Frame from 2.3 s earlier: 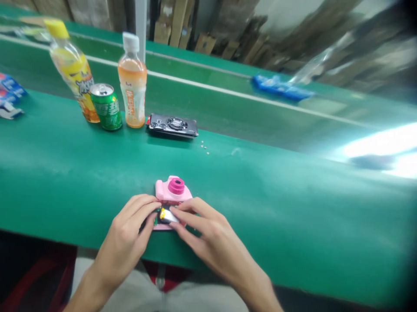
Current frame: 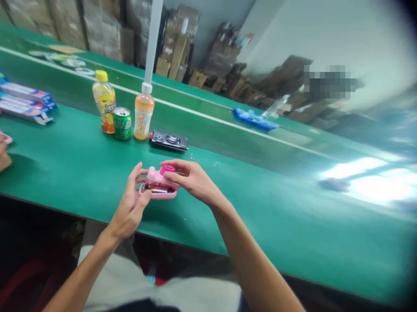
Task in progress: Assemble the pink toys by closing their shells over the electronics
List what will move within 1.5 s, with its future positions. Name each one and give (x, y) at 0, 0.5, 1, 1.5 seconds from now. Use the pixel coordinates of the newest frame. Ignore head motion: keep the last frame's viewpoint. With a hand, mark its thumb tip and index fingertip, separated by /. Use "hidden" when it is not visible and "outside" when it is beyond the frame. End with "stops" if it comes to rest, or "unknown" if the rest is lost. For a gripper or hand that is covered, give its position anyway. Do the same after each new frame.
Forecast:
pink toy camera: (158, 183) (153, 164) (155, 156) (162, 161)
left hand: (148, 187)/(141, 164) (138, 163)/(142, 145) (139, 156)/(147, 147) (146, 159)/(154, 152)
right hand: (161, 173)/(157, 166) (144, 150)/(144, 156) (164, 155)/(158, 159) (173, 162)/(166, 164)

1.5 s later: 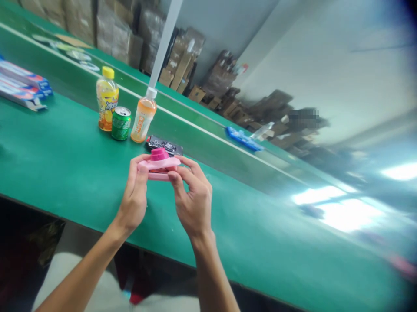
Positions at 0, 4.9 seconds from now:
left hand: (143, 162)/(151, 156) (160, 141)/(161, 148)

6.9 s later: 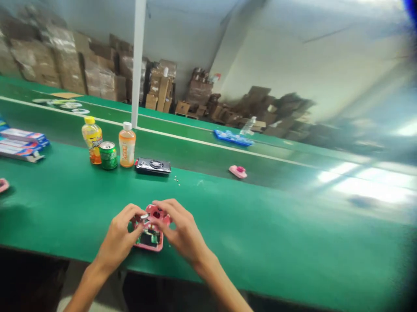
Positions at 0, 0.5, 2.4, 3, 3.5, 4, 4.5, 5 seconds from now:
pink toy camera: (152, 228) (141, 229) (161, 216) (160, 219) (158, 223) (151, 227) (144, 221) (150, 222)
left hand: (144, 220)/(146, 218) (150, 237)/(154, 224) (150, 237)/(151, 226) (150, 241)/(153, 232) (147, 248)/(155, 236) (143, 251)/(152, 250) (135, 249)/(143, 240) (135, 253)/(143, 243)
right hand: (153, 217)/(150, 203) (153, 237)/(147, 232) outside (154, 253)/(153, 234) (162, 248)/(157, 240) (150, 261)/(148, 248) (149, 253)/(147, 250) (148, 247)/(145, 252)

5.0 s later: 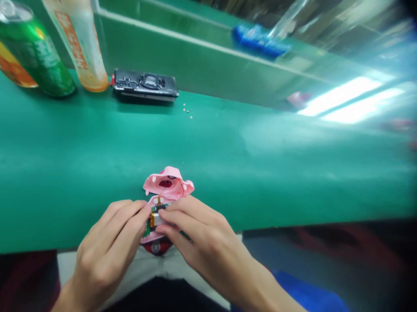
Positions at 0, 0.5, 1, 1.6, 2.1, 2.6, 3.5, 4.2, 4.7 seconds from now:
pink toy camera: (163, 204) (164, 203) (165, 208) (163, 206) (163, 203) (154, 212) (152, 240) (136, 192) (157, 177)
left hand: (140, 223)/(150, 214) (143, 219)/(149, 213) (143, 220)/(152, 214) (134, 232)/(153, 218) (142, 233)/(160, 223) (139, 242)/(151, 228) (114, 228)/(109, 173) (83, 194)/(109, 162) (115, 184)/(137, 164)
right hand: (161, 221)/(156, 226) (162, 225)/(158, 228) (163, 238)/(159, 221) (171, 229)/(165, 220) (186, 153)/(177, 170) (151, 187)/(168, 188) unknown

